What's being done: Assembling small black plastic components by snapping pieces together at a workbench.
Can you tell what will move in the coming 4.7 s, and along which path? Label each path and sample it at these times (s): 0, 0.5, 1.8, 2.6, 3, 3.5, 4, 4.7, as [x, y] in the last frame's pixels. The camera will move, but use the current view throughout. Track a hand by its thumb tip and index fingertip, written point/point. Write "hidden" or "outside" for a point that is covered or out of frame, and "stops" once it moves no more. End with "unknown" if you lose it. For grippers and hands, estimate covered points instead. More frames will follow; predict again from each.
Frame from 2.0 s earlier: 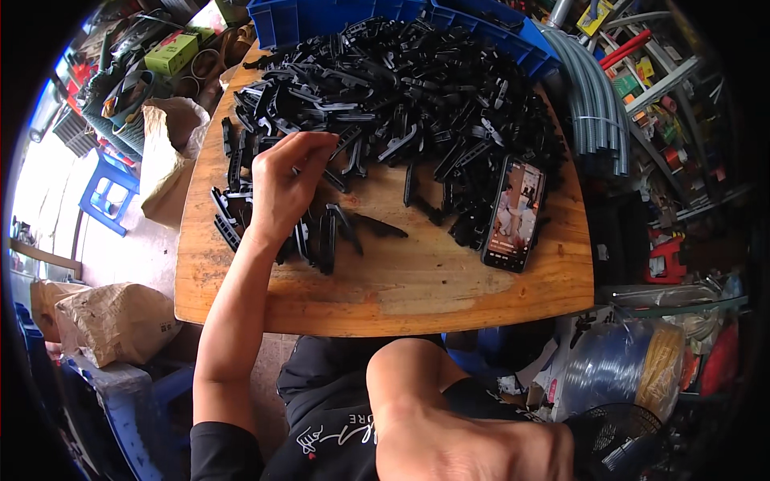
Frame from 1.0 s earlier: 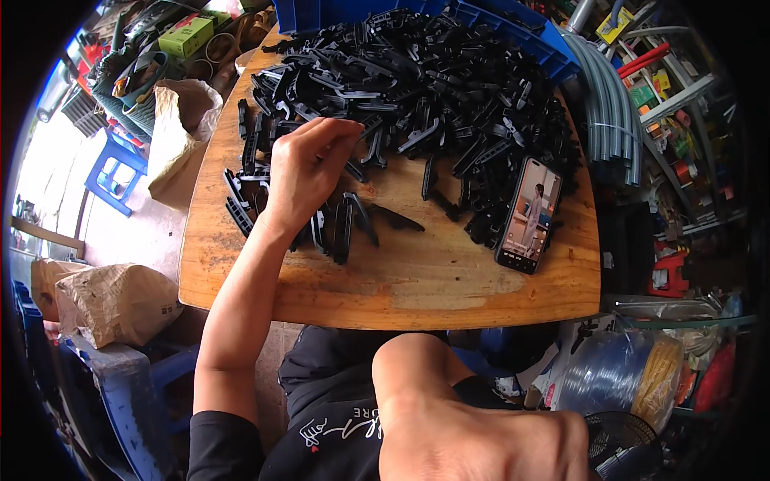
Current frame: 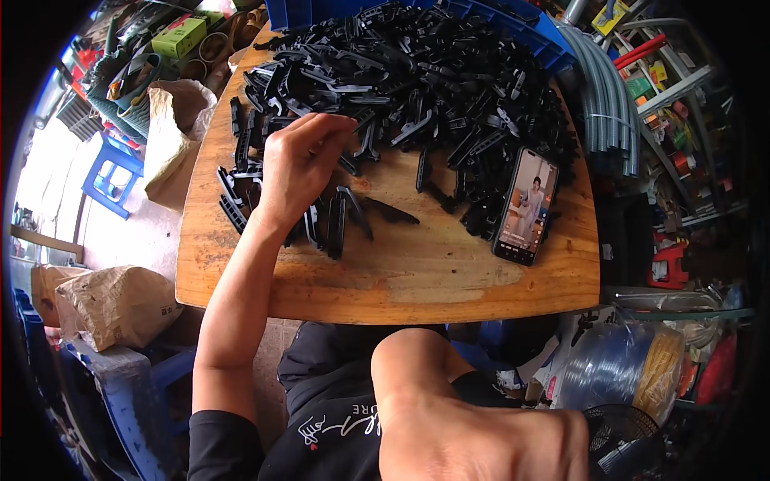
left hand: [340, 133]/[350, 121] [340, 135]/[350, 124] [384, 207]/[399, 197] [388, 203]/[399, 196] [388, 203]/[397, 199] [388, 191]/[395, 197] [378, 160]/[388, 176] [168, 121]/[156, 117]
right hand: outside outside [499, 198]/[448, 258] [505, 212]/[447, 259] [489, 217]/[439, 261] [455, 232]/[420, 270] [454, 232]/[419, 265] [583, 438]/[485, 434]

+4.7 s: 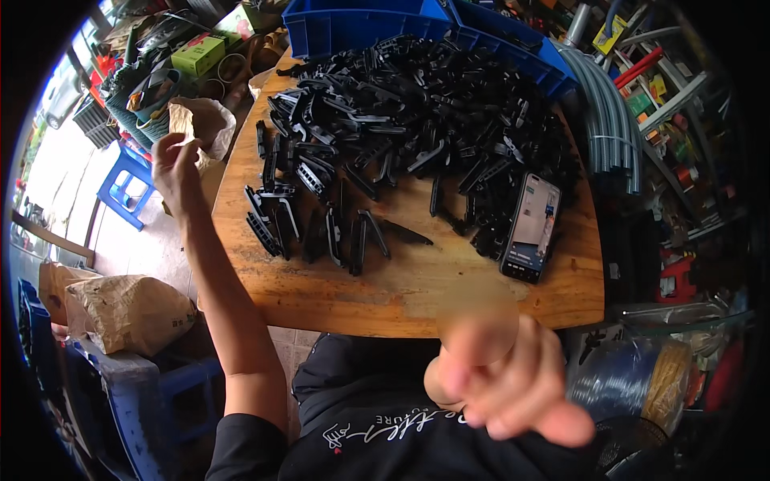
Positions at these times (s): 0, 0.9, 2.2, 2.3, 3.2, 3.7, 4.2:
left hand: [206, 132]/[193, 126] [239, 124]/[243, 125] [235, 125]/[241, 125] [237, 124]/[243, 124] [237, 124]/[243, 124] [241, 123]/[247, 122] [255, 123]/[260, 124]
right hand: [589, 430]/[499, 429] [672, 433]/[551, 477] [666, 426]/[556, 456] [661, 443]/[554, 466] [675, 402]/[561, 451] outside [547, 293]/[466, 327]

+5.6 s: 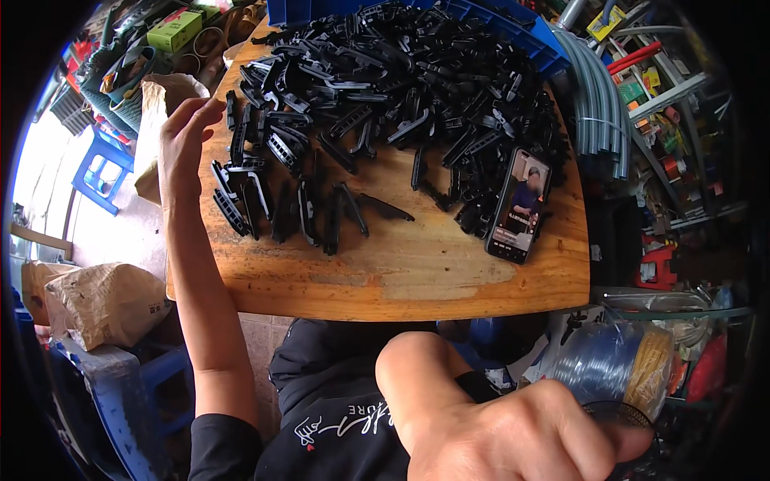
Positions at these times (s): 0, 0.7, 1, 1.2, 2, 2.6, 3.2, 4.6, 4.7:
right hand: [675, 423]/[552, 469] [629, 477]/outside outside [631, 476]/outside [488, 222]/[431, 268] outside [642, 471]/outside outside outside

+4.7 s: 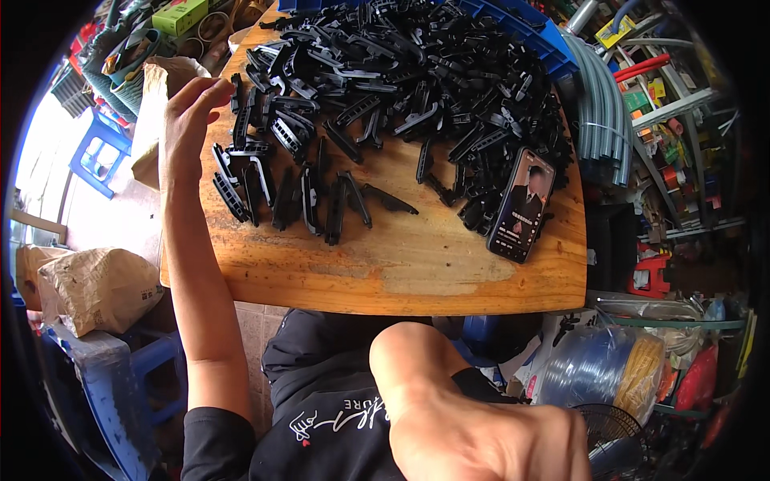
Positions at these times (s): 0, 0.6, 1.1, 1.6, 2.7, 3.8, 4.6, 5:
right hand: outside outside [688, 374]/[573, 466] [701, 395]/[585, 477] [683, 395]/[572, 477] outside [502, 194]/[445, 235] [412, 233]/[445, 190]

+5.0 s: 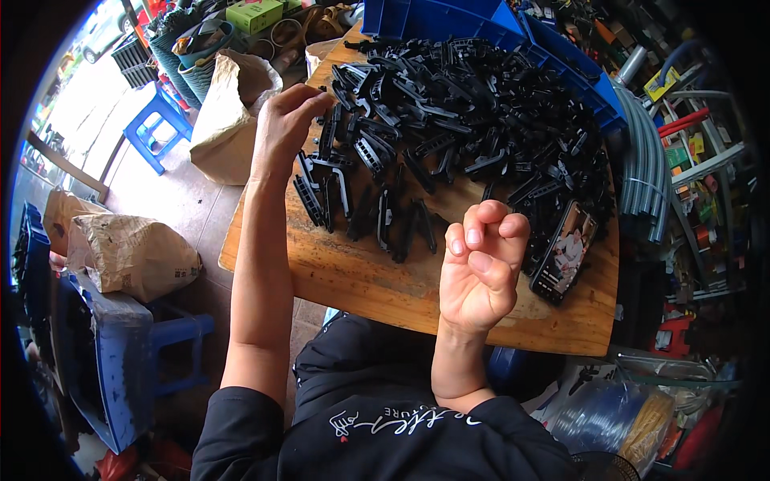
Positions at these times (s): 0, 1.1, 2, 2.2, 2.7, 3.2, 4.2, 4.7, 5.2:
flat tapered black plastic piece: [472, 233] [472, 233] [472, 233] [472, 233] [472, 233] [470, 237] [469, 205] [468, 211] [468, 212]
left hand: [324, 96]/[328, 100] [459, 253]/[468, 232] [302, 162]/[312, 180] [235, 143]/[199, 101] [389, 176]/[391, 162] [445, 256]/[470, 214] [446, 207]/[454, 196] stops
right hand: [476, 262]/[508, 230] [467, 251]/[504, 239] [565, 418]/[573, 408] outside/[579, 479] outside outside [518, 318]/[531, 311] unknown

